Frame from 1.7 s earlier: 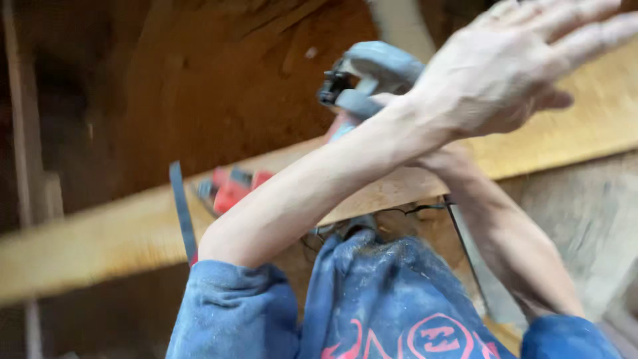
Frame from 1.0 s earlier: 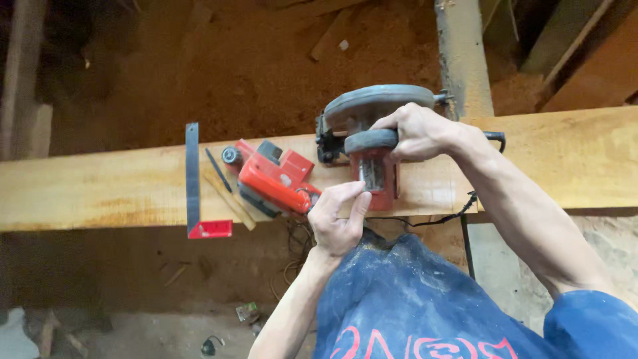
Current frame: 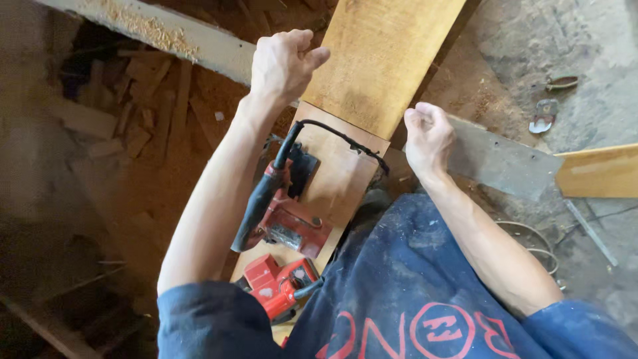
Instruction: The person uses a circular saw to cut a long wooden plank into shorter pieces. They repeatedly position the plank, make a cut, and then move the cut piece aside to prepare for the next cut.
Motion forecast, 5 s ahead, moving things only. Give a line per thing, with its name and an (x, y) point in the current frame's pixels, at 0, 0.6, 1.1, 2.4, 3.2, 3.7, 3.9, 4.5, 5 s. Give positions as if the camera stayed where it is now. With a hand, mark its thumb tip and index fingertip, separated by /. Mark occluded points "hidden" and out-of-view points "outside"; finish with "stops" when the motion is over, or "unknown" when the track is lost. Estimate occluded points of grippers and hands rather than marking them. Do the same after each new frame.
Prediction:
short yellow wooden plank: (394, 50) (396, 50) (398, 55) (417, 2) (401, 18) (399, 19) (394, 19) (389, 16) (399, 29)
left hand: (325, 58)/(302, 60) (339, 79)/(333, 74) (337, 80)/(332, 75) (371, 19)/(359, 11) (379, 2)/outside (379, 2)/outside (377, 1)/outside (349, 51)/(335, 45) (337, 92)/(322, 88)
right hand: (402, 114)/(410, 108) (408, 120)/(416, 114) (407, 130)/(415, 125) (436, 61)/(453, 52) (449, 15)/(468, 5) (451, 12)/(470, 2) (447, 13)/(467, 4) (441, 81)/(435, 78) (399, 140)/(413, 133)

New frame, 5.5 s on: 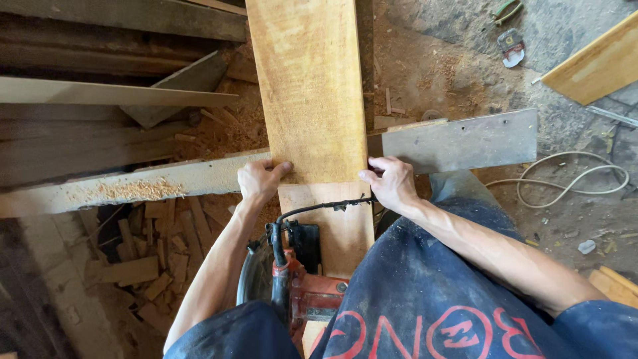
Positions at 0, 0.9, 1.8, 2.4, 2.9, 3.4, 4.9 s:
red and grey circular saw: (287, 279) (287, 279) (287, 279) (287, 279) (287, 279) (271, 312) (406, 245)
short yellow wooden plank: (309, 75) (332, 110) (298, 67) (291, 64) (316, 103) (316, 103) (298, 125)
left hand: (289, 166)/(278, 166) (297, 170)/(277, 162) (299, 154)/(280, 147) (302, 156)/(276, 145) (287, 144)/(242, 118) (217, 248)/(183, 227) (303, 175)/(310, 123)
right hand: (362, 173)/(370, 160) (363, 176)/(369, 163) (356, 160)/(366, 147) (360, 152)/(366, 145) (347, 153)/(359, 131) (289, 352)/(264, 340) (399, 327)/(375, 284)

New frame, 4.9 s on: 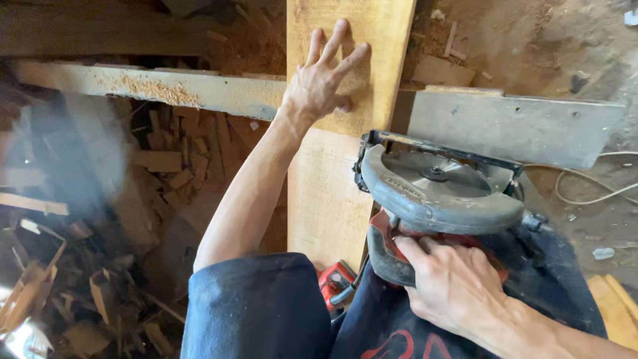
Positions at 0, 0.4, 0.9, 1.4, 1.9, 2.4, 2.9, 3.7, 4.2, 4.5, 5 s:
red and grey circular saw: (434, 209) (395, 202) (299, 202) (295, 231) (306, 229) stops
short yellow wooden plank: (349, 50) (345, 22) (366, 9) (366, 9) (360, 1) outside outside (365, 29) (362, 40) (368, 42) (330, 38)
left hand: (340, 110)/(366, 50) (326, 106)/(340, 50) (171, 187)/(135, 174) (192, 164)/(172, 149) (291, 25)/(273, 35) (327, 27)/(316, 18) (330, 56)/(311, 37) (327, 89)/(303, 81) (326, 94)/(299, 82) (328, 94)/(294, 72) (323, 116)/(312, 52)
right hand: (410, 285)/(396, 239) (366, 290)/(358, 247) (300, 258)/(276, 259) (292, 273)/(268, 270) (419, 53)/(438, 36) (423, 73)/(439, 62) (405, 91)/(423, 84) (411, 107)/(420, 97) (410, 113)/(421, 98) (410, 112)/(418, 98) (335, 181)/(332, 170)

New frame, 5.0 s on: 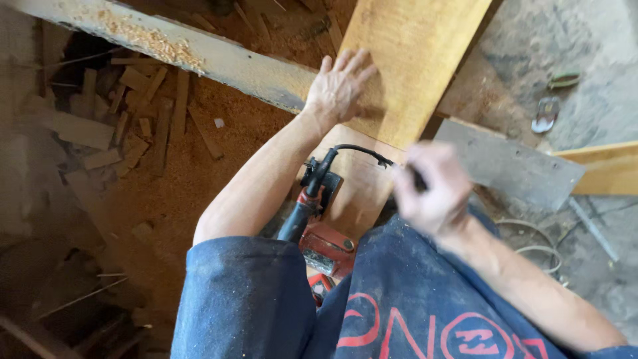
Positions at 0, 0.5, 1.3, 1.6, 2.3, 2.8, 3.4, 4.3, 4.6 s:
red and grey circular saw: (314, 219) (293, 225) (425, 218) (431, 229) (412, 224) (410, 222) (406, 217) (398, 213) (392, 211)
short yellow wooden plank: (411, 55) (405, 57) (407, 60) (402, 66) (413, 51) (417, 44) (419, 36) stops
left hand: (366, 120)/(374, 63) (300, 112)/(291, 61) (376, 113)/(412, 63) (373, 125)/(418, 75) (371, 125)/(415, 74) (372, 123)/(416, 75) stops
right hand: (401, 168)/(407, 157) (306, 259)/(281, 247) (412, 288)/(406, 246) (419, 283)/(414, 240) (416, 268)/(403, 239) (415, 268)/(400, 232) (408, 265)/(393, 232) (393, 259)/(379, 222) (384, 254)/(371, 218)

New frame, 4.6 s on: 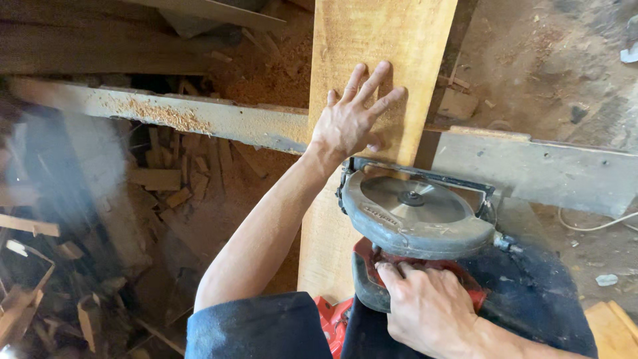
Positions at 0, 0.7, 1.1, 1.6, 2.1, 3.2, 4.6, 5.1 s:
red and grey circular saw: (417, 231) (398, 225) (390, 228) (384, 226) (382, 227) (360, 223) (341, 217) (335, 214)
short yellow wooden plank: (381, 60) (382, 58) (379, 68) (381, 74) (382, 76) (385, 77) (387, 75) (392, 80)
right hand: (399, 302)/(381, 262) (382, 296)/(366, 255) (372, 294)/(359, 260) (366, 289)/(353, 257) (363, 291)/(349, 258) (338, 287)/(327, 254) (303, 277)/(305, 249) (306, 263)/(302, 251)

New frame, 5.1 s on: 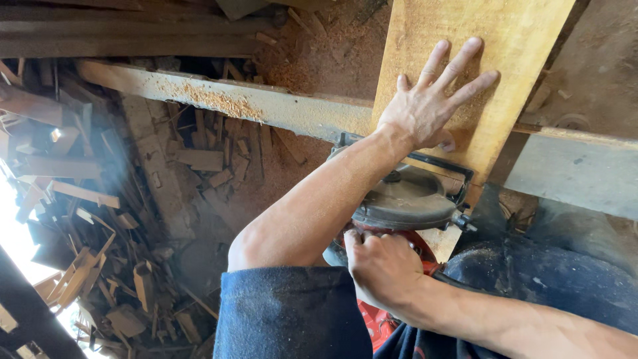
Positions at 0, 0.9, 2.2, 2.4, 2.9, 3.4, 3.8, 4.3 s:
red and grey circular saw: (397, 207) (383, 202) (301, 198) (333, 188) (367, 233) (373, 235) (368, 248) (375, 222)
short yellow wooden plank: (471, 65) (475, 67) (461, 83) (461, 83) (461, 83) (461, 83) (461, 83) (472, 31)
left hand: (445, 148)/(497, 72) (450, 149)/(500, 74) (379, 192)/(296, 174) (266, 355)/outside outside (289, 323)/(271, 327) (321, 182)/(306, 163) (403, 28)/(379, 20)
right hand: (363, 256)/(359, 243) (335, 254)/(343, 250) (290, 271)/(273, 259) (320, 277)/(301, 263) (365, 298)/(341, 291) (345, 296)/(329, 283) (360, 294)/(334, 281) (521, 78)/(545, 60)

